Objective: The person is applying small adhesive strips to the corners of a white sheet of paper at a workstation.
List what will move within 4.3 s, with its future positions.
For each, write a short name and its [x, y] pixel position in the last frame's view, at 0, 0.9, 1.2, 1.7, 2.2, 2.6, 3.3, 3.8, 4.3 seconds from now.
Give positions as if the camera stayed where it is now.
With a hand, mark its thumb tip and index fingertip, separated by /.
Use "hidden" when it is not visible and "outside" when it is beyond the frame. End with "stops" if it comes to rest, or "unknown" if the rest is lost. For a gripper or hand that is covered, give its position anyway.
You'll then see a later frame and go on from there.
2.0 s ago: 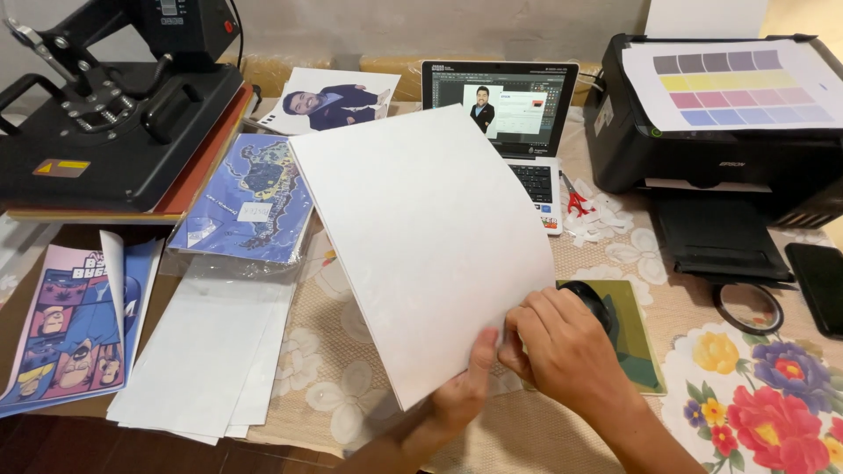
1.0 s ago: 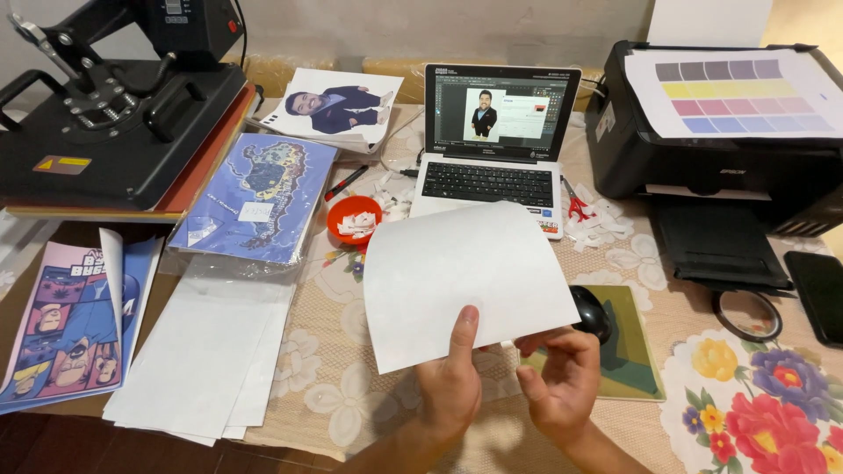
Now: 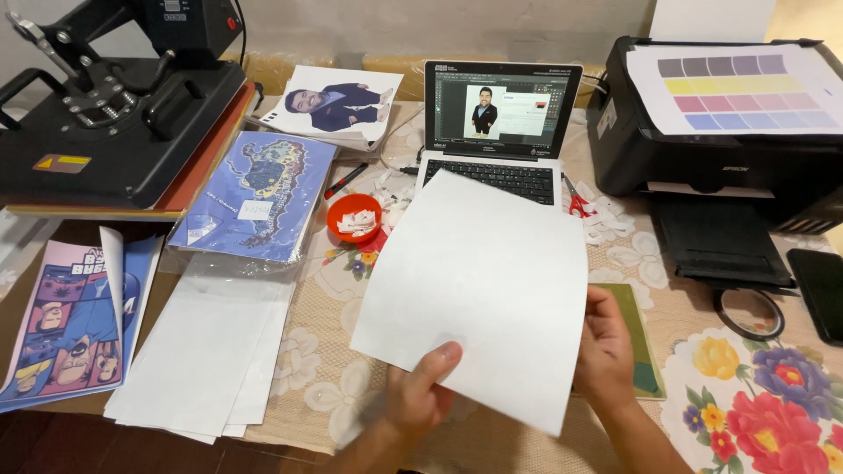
white sheet of paper: [477, 292] [449, 358] stops
small piece of adhesive tape: hidden [543, 341] [515, 308] stops
left hand: [452, 347]/[441, 304] [386, 344]/[362, 329] [385, 284]/[366, 264] [374, 198]/[380, 199] [377, 193]/[380, 197] [384, 183]/[386, 189] [384, 205]/[396, 204] [392, 195]/[395, 204] [410, 185]/[410, 189]
right hand: [568, 317]/[572, 297] [546, 347]/[551, 345] [520, 319]/[523, 317] [510, 318]/[514, 316] [513, 316]/[515, 308] stops

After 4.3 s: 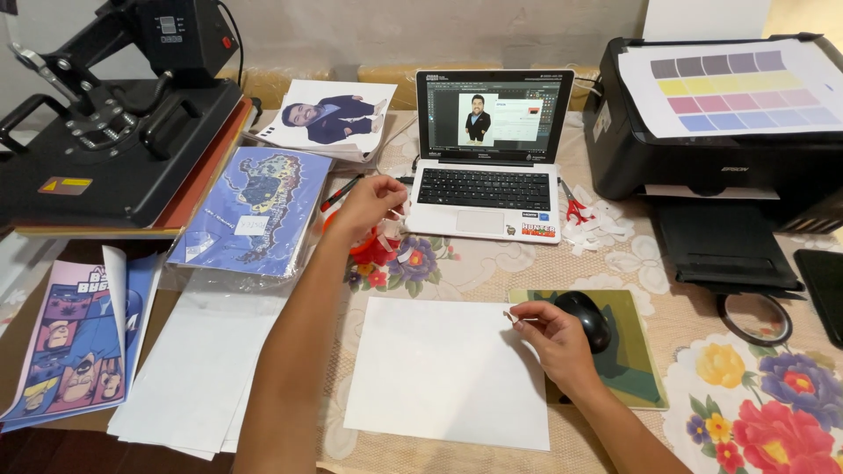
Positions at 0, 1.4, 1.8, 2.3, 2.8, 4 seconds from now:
small piece of adhesive tape: [510, 316] [504, 326] [503, 327] [504, 329] [504, 332] [503, 320]
white tape backing strip: [396, 213] [497, 314] stops
left hand: [405, 194]/[406, 199] [494, 321]/[489, 304] [495, 325]/[480, 310] [495, 325]/[482, 308] [494, 324]/[483, 306] [497, 320]/[491, 294]
right hand: [518, 324]/[511, 313] [508, 327]/[522, 321] [509, 327]/[526, 321] [508, 327]/[526, 320] [506, 328]/[529, 320] [502, 331]/[515, 314]

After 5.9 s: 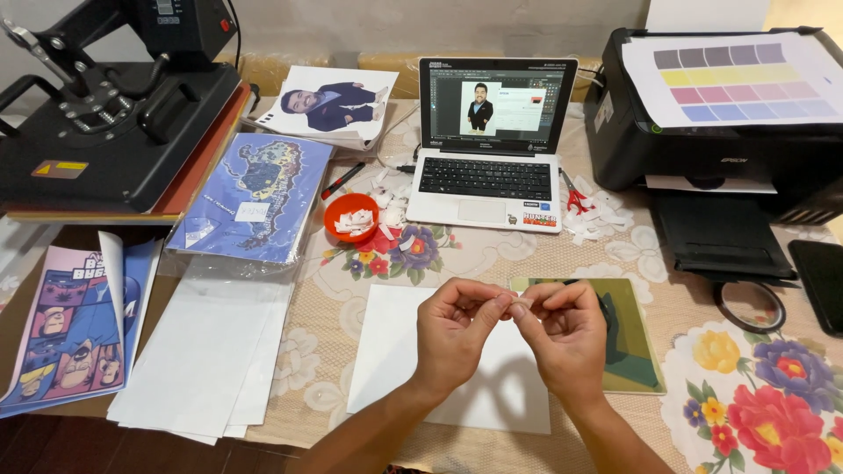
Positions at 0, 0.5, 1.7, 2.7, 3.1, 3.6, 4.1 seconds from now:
white tape backing strip: [514, 300] [516, 301] [518, 313] [518, 319] [513, 322] [496, 315] [518, 320]
left hand: [506, 301]/[500, 299] [506, 303]/[488, 292] [501, 305]/[491, 285] [498, 317]/[490, 294] [493, 317]/[481, 298] [493, 320]/[485, 304] [515, 318]/[512, 323]
right hand: [518, 310]/[543, 310] [527, 309]/[563, 306] [543, 309]/[553, 294] [542, 313]/[550, 298] [569, 295]/[558, 287] [551, 299]/[525, 324] [529, 313]/[524, 326]

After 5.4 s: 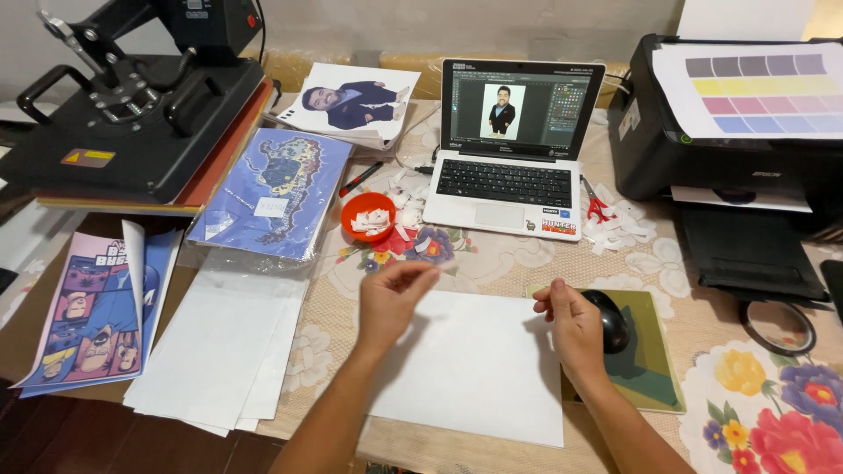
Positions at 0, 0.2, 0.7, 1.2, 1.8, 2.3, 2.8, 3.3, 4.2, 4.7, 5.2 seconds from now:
white sheet of paper: [466, 365] [466, 365] [466, 365] [466, 363] [455, 356] [459, 323] [485, 260] [488, 238] [500, 328] [514, 371] [568, 258]
white tape backing strip: [445, 267] [375, 218] hidden hidden hidden hidden hidden hidden hidden hidden hidden
left hand: [439, 276]/[434, 264] [372, 227]/[369, 219] [369, 213]/[374, 206] [397, 288]/[386, 283] [386, 291]/[371, 277] [375, 256]/[368, 229] [442, 316]/[438, 256] [455, 286]/[446, 264] [447, 306]/[444, 276] [459, 331]/[471, 292] outside/[487, 450]
right hand: [558, 279]/[535, 298] [545, 281]/[532, 299] [544, 284]/[532, 302] [528, 310]/[538, 298] [540, 307]/[555, 274] [543, 310]/[547, 281] [575, 280]/[583, 263] [562, 290]/[585, 260] [559, 324]/[587, 253] [589, 314]/[569, 296] [588, 316]/[585, 287]

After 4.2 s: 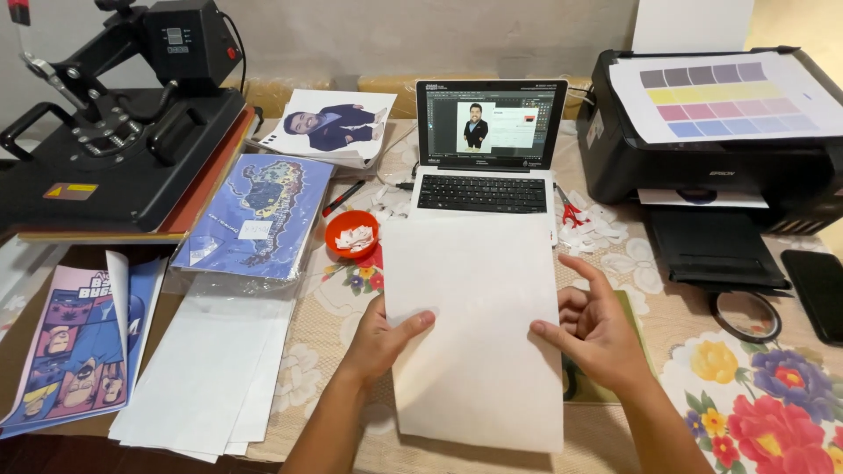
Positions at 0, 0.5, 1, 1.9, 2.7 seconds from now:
white sheet of paper: [474, 329] [482, 364] [518, 261] [442, 263] [432, 294]
left hand: [431, 315]/[427, 287] [443, 339]/[454, 300] outside/[472, 451] [475, 329]/[482, 325] [475, 348]/[482, 351]
right hand: [540, 326]/[561, 257] [565, 314]/[546, 299] [564, 316]/[560, 288] [534, 362]/[562, 383] [506, 355]/[503, 373]

